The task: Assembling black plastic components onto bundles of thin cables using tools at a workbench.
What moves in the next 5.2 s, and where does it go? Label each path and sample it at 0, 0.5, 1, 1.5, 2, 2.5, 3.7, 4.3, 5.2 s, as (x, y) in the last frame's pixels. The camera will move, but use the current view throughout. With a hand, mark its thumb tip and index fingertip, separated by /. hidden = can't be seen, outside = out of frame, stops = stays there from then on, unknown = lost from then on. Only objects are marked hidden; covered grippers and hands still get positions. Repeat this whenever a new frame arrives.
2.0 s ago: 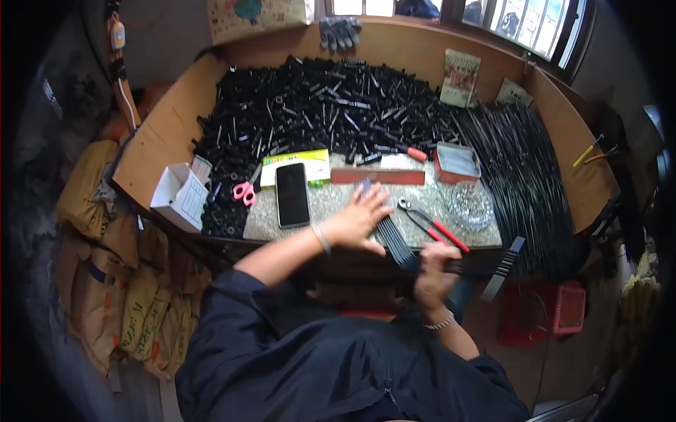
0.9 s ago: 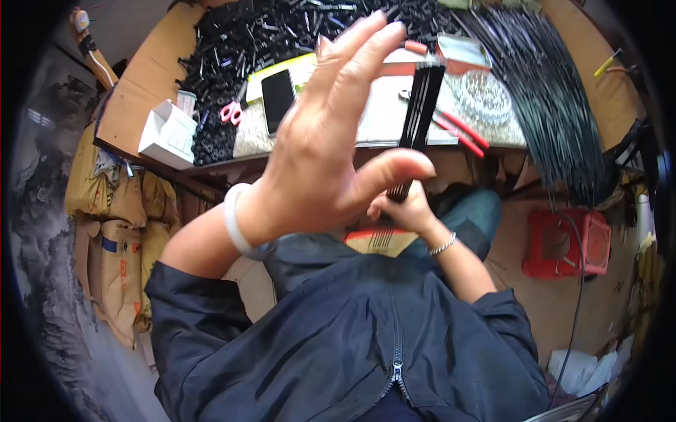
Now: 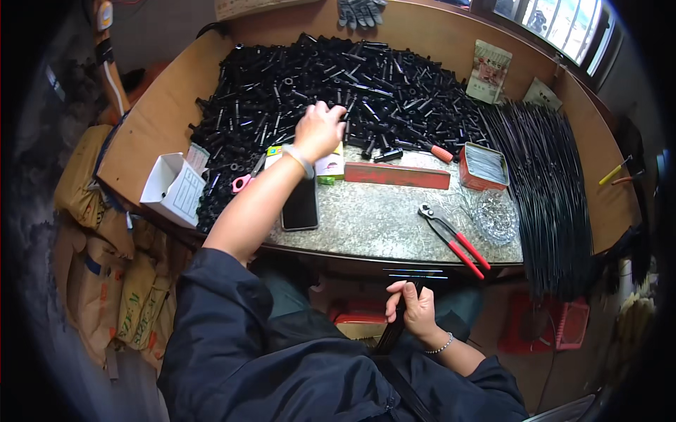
bundle of thin black rods with cross wires: (389, 340) (400, 328) (408, 318) (407, 320) (407, 322) (392, 338) (380, 351) stops
black plastic tube sleeve: hidden hidden hidden hidden hidden (389, 203) (352, 266) (353, 270) (375, 267)
black plastic flanged runner: hidden hidden hidden hidden hidden (373, 195) (344, 263) (345, 269) (358, 260)
left hand: (343, 126)/(343, 115) (322, 108)/(320, 102) (455, 143)/(440, 137) (453, 141)/(441, 135) (436, 135)/(425, 132) (384, 197)/(372, 188) (354, 278)/(361, 267) (356, 275)/(370, 277) (371, 266)/(383, 264)
right hand: (409, 282)/(388, 290) (416, 275)/(396, 282) (422, 273)/(401, 280) unknown

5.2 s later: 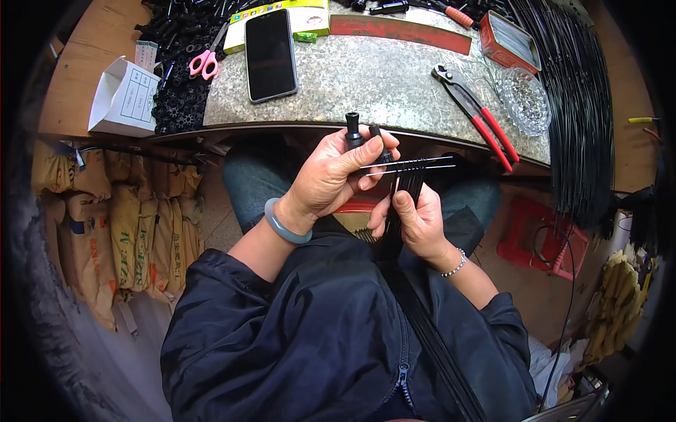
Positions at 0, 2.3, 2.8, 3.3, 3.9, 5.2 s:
bundle of thin black rods with cross wires: (388, 258) (397, 267) (399, 269) (397, 267) (391, 249) (396, 241)
black plastic tube sleeve: (377, 140) (390, 151) (393, 160) (386, 154) (401, 144) (408, 139)
black plastic flanged runner: (353, 131) (344, 157) (345, 161) (340, 152) (367, 61) (353, 64)
left hand: (372, 138)/(389, 137) (388, 174)/(397, 153) (386, 181)/(393, 172) (379, 170)/(379, 168) (370, 68)/(359, 57) (279, 48)/(242, 23)
right hand: (400, 192)/(379, 184) (408, 189)/(376, 182) (415, 185)/(369, 187) (412, 174)/(359, 204) (412, 169)/(387, 210) (418, 165)/(393, 203)

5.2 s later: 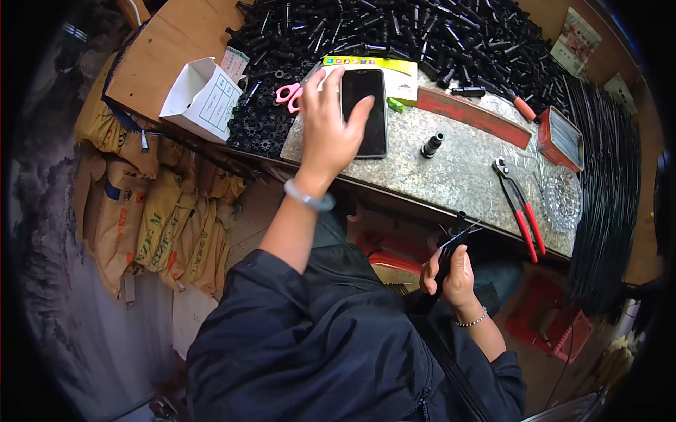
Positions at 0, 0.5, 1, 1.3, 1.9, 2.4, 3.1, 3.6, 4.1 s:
bundle of thin black rods with cross wires: (428, 306) (429, 297) (437, 297) stops
left hand: (370, 109)/(342, 73) (368, 181)/(364, 155) (350, 133)/(331, 109) (372, 138)/(362, 102) (363, 136)/(347, 89) (343, 129)/(331, 98) (365, 124)/(356, 89) (338, 140)/(332, 96) (351, 162)/(355, 121)

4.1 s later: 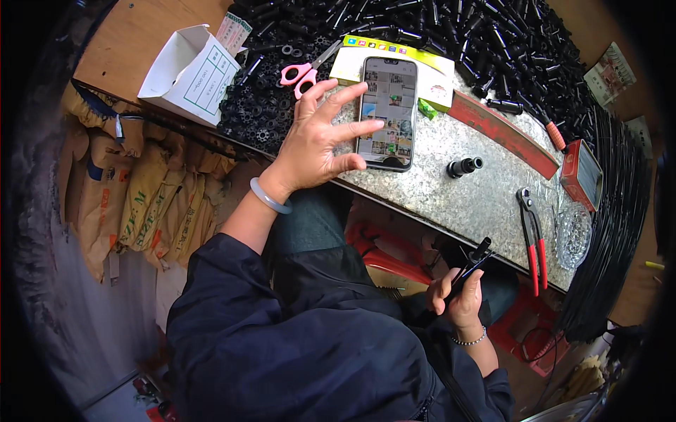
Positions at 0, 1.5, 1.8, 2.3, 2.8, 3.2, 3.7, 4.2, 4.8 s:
black plastic tube sleeve: (483, 247) (484, 247) (486, 246) (486, 247) (486, 247) (488, 248) (489, 252) (491, 256) (492, 259)
left hand: (370, 174)/(376, 120) (366, 171)/(370, 142) (371, 145)/(359, 87) (374, 160)/(372, 106) (371, 158)/(361, 95) (376, 158)/(369, 102) (361, 127)/(363, 97) (383, 129)/(389, 98) (390, 141)/(389, 86)

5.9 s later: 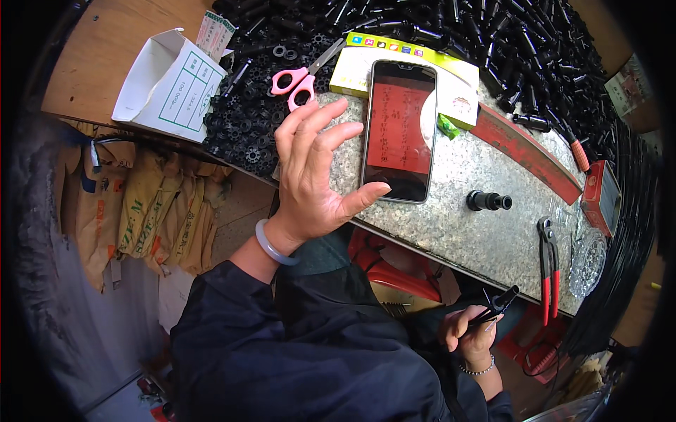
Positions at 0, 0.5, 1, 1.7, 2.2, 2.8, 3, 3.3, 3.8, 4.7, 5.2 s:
bundle of thin black rods with cross wires: (446, 359) (445, 358) (447, 358) (449, 358) (441, 365) (435, 371) (435, 369) (431, 373) (430, 373) (428, 374) (430, 367)
black plastic tube sleeve: (508, 295) (508, 293) (510, 292) (510, 293) (505, 301) (497, 307) (492, 303) (480, 297) (482, 298) (487, 298) (489, 294)
black plastic flanged runner: (488, 202) (488, 202) (488, 202) (488, 202) (488, 202) (488, 202) (488, 202) (488, 202) (484, 223) (397, 241) (400, 236)
left hand: (388, 188)/(353, 125) (389, 187)/(357, 124) (400, 216)/(396, 160) (386, 200)/(350, 129) (374, 314)/(372, 309) (380, 323)/(369, 316) (381, 313)/(377, 304) (489, 226)/(500, 172) (490, 233)/(490, 224) (414, 254)/(415, 187) (418, 252)/(414, 183)
right hand: (502, 314)/(458, 333) (503, 314)/(458, 330) (504, 313)/(458, 329) (504, 314)/(459, 330) (498, 323)/(454, 338) (493, 330)/(449, 343) (487, 330)/(445, 338) (483, 328)/(436, 340) unknown

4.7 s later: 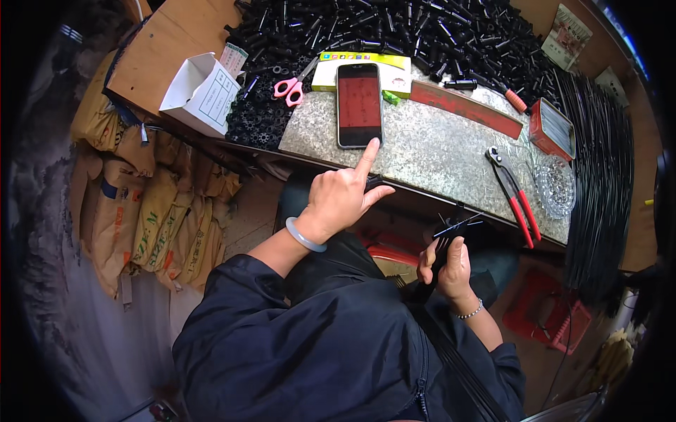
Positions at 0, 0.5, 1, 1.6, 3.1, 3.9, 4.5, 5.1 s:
black plastic tube sleeve: (456, 215) (458, 214) (459, 214) (461, 213) (461, 216) (451, 223) (445, 231) (444, 223)
black plastic flanged runner: (372, 183) (374, 179) (374, 178) (365, 181) (367, 186) (462, 184) (459, 194) (457, 189)
left hand: (388, 193)/(376, 139) (391, 190)/(375, 137) (389, 190)/(375, 135) (378, 189)/(357, 133) (376, 194)/(365, 138) (469, 190)/(475, 179) (463, 200)/(469, 183) (460, 210)/(466, 206)

